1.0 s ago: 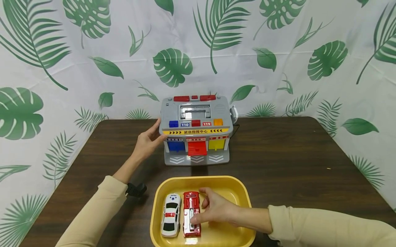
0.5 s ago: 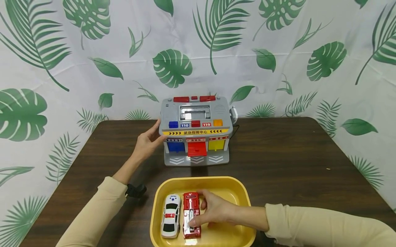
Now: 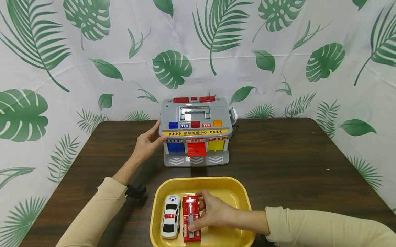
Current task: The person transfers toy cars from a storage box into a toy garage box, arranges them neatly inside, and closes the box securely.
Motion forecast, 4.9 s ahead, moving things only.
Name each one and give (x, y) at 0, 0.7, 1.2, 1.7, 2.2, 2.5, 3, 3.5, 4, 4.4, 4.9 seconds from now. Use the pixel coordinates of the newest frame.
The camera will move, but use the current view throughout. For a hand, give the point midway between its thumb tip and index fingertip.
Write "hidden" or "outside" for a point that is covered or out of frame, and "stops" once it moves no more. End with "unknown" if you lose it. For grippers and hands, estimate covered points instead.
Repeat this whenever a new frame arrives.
red toy fire truck: (191, 218) (193, 214) (194, 209) (196, 199) (216, 171) (227, 159) (233, 158) (228, 160) (219, 161) (212, 163) (206, 165)
right hand: (193, 210) (194, 205) (196, 199) (200, 190) (219, 164) (230, 152) (236, 151) (231, 152) (222, 156) (215, 157) (209, 157)

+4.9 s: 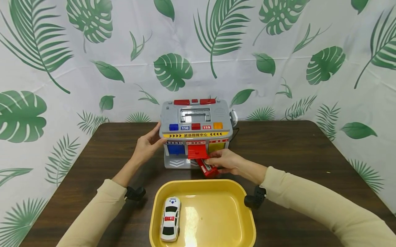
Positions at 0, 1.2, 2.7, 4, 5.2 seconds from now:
red toy fire truck: (207, 167) (200, 166) (196, 162) hidden hidden
right hand: (209, 159) (206, 158) (206, 157) (209, 153) (218, 146)

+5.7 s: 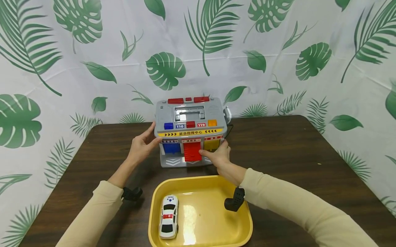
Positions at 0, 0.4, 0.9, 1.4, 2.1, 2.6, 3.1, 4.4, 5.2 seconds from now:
right hand: (214, 144) (213, 143) (213, 143) (213, 142) (212, 142) (212, 141) (212, 141) (216, 142) (227, 122)

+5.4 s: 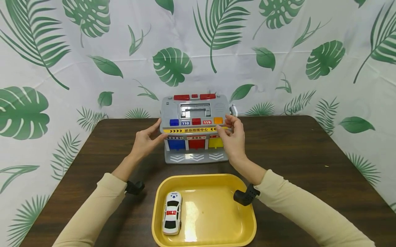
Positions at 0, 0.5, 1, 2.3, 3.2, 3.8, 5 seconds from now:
right hand: (223, 121) (195, 126) (179, 130) (176, 129) (177, 128) (182, 131) (180, 204)

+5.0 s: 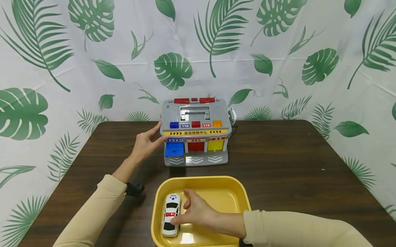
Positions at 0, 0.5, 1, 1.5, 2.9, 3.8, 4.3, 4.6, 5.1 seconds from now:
white toy police car: (171, 215) (171, 215) (172, 215) (174, 211) (193, 172) (191, 159) (183, 162) (179, 162) (177, 160)
right hand: (180, 205) (175, 209) (175, 212) (177, 206) (197, 166) (195, 155) (187, 156) (184, 156) (184, 153)

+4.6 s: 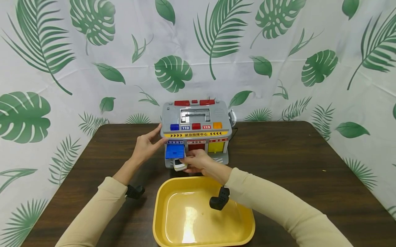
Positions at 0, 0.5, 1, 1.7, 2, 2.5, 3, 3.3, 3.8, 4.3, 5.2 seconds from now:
right hand: (184, 158) (184, 154) (182, 155) (183, 156) (185, 153) (190, 154) (197, 149) (198, 147) (196, 147) (199, 148) (199, 145)

